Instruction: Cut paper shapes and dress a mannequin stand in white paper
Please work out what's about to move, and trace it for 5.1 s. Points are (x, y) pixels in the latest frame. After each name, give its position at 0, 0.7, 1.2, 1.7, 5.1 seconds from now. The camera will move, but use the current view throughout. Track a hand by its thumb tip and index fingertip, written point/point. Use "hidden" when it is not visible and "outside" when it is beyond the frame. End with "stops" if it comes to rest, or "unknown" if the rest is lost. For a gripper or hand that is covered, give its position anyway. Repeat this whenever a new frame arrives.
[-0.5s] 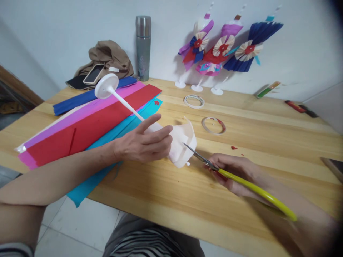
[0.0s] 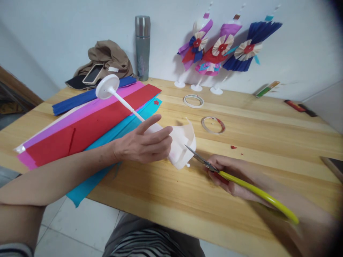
white mannequin stand wrapped in white paper: (165, 138) (165, 140) (165, 142) (167, 145) (171, 155)
scissors with yellow and red handles: (213, 168) (214, 171) (215, 173) (214, 174) (215, 178)
white paper offcut: (190, 134) (192, 138) (197, 143) (198, 147) (201, 156)
left hand: (164, 145)/(165, 147) (163, 144)/(165, 148) (167, 147)/(166, 149) (165, 152)/(169, 156) (171, 158)/(171, 162)
right hand: (216, 183)/(210, 177) (216, 187)/(208, 176) (218, 188)/(215, 184) (214, 189)/(213, 186) (214, 196)/(211, 190)

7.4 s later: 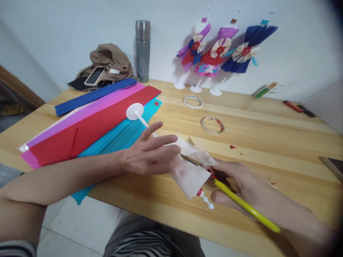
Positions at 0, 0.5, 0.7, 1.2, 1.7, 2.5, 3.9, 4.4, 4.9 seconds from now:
white mannequin stand wrapped in white paper: (173, 157) (172, 159) (173, 159) (173, 159) (173, 158) (169, 132) hidden (207, 87) (206, 94)
scissors with yellow and red handles: (212, 176) (208, 172) (207, 172) (208, 172) (210, 172) (219, 142) (234, 131) stops
white paper offcut: (202, 156) (205, 150) (206, 151) (206, 153) (203, 153) (194, 142) stops
left hand: (172, 157)/(174, 162) (173, 160)/(183, 162) (174, 162)/(184, 163) (173, 162)/(178, 163) (173, 159)/(177, 163) (167, 131)/(165, 127) unknown
right hand: (201, 193)/(198, 182) (201, 178)/(187, 158) (202, 176)/(187, 157) (198, 178)/(187, 158) (199, 186)/(185, 165) (206, 154)/(207, 137) (238, 58)/(232, 51) (254, 49)/(244, 52) (275, 35)/(269, 39)

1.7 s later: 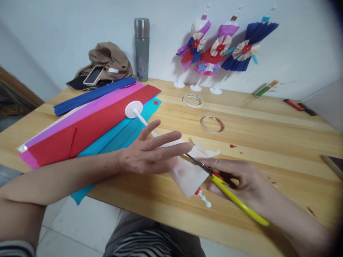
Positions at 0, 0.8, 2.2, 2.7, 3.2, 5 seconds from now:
white mannequin stand wrapped in white paper: (173, 157) (168, 131) hidden (206, 84) (205, 91) (200, 94)
scissors with yellow and red handles: (210, 171) (219, 141) (210, 137) stops
white paper offcut: (203, 152) (192, 141) stops
left hand: (172, 158)/(176, 163) (167, 130)/(164, 126) unknown
right hand: (198, 185)/(184, 164) (206, 153)/(207, 136) (238, 54)/(232, 47) (255, 45)/(245, 48) (277, 30)/(270, 34) (255, 38)/(245, 53)

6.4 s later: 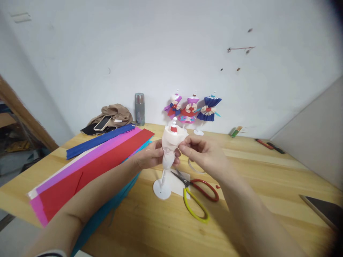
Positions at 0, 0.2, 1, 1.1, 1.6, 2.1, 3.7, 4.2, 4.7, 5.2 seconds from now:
white mannequin stand wrapped in white paper: (169, 150) (169, 148) (167, 144) (167, 144) (166, 145) (167, 145) (166, 149) (165, 145) (162, 141) (162, 140)
left hand: (163, 150)/(177, 150) (162, 148)/(174, 145) (170, 143)/(177, 143) (170, 144)/(177, 143) (165, 135)/(175, 141) (165, 135)/(174, 142) unknown
right hand: (176, 147)/(182, 153) (173, 152)/(177, 153) (174, 153)/(171, 149) (174, 152)/(171, 149) (172, 149)/(172, 145) (172, 151)/(166, 136) (169, 153)/(165, 143) (177, 156)/(181, 161) (199, 195)/(188, 185) unknown

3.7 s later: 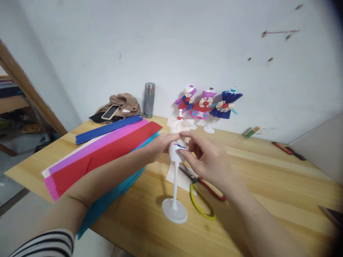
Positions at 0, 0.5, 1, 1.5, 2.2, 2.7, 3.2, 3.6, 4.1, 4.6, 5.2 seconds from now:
white mannequin stand wrapped in white paper: (178, 143) (176, 139) (173, 134) (173, 133) (179, 143) (180, 144) (180, 145) (180, 146) (172, 134) (174, 135) (179, 135)
scissors with yellow and red handles: (193, 180) (193, 180) (193, 180) (196, 173) (200, 160) (201, 163) (201, 163) (201, 161) (201, 187) (197, 190) (192, 194)
right hand: (181, 147)/(178, 137) (189, 151)/(193, 157) (205, 192)/(195, 181) unknown

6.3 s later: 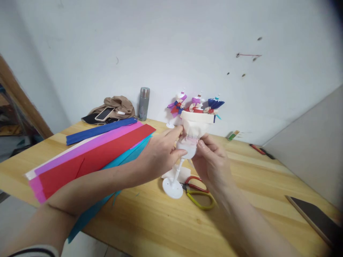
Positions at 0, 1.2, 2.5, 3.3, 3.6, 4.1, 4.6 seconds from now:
white mannequin stand wrapped in white paper: (190, 139) (178, 145) (178, 147) (181, 163) (184, 171) (181, 168) (179, 166)
left hand: (183, 150)/(187, 140) (177, 126)/(175, 132) (175, 116)/(178, 123) (183, 135)/(186, 132) (184, 139)/(188, 133) (189, 139)/(178, 144) (187, 141)/(178, 143)
right hand: (196, 140)/(187, 135) (181, 149)/(180, 140) (181, 151)/(178, 141) (188, 165)/(175, 155) (192, 173)/(179, 164) (190, 170)/(176, 159) (187, 166)/(175, 159)

